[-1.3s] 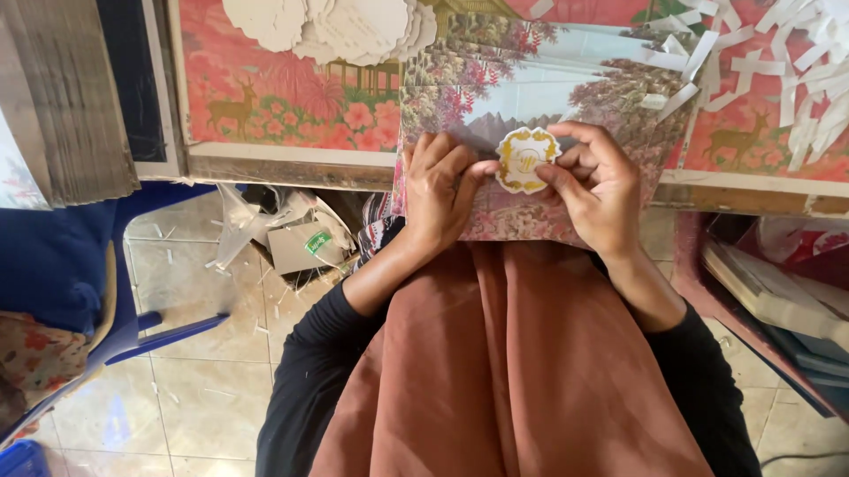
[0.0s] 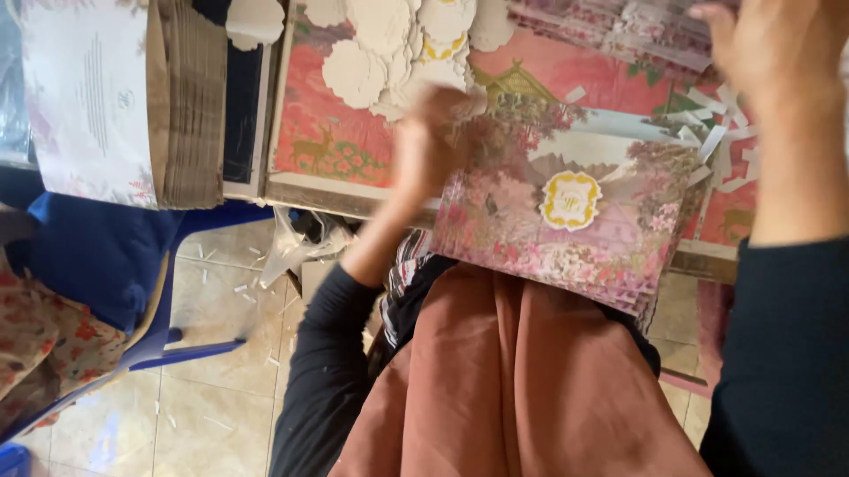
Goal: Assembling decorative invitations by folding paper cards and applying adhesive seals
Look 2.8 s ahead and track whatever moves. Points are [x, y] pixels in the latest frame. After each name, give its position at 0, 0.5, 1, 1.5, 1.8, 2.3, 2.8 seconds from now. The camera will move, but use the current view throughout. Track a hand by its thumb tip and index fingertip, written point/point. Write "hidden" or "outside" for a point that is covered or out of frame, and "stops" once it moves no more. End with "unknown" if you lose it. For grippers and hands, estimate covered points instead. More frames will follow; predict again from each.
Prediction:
floral landscape invitation card: hidden [559, 208] [572, 222] [572, 222] [572, 222] [559, 228] [554, 225]
white and gold monogram seal: hidden [238, 16] [579, 179] [610, 192] [602, 186] [567, 211] [555, 210]
left hand: [465, 107]/[472, 118] [301, 8]/[282, 1] [573, 200]/[575, 174] [594, 205]/[599, 187] [588, 200]/[586, 180] [539, 207]/[527, 215] [540, 208]/[518, 219]

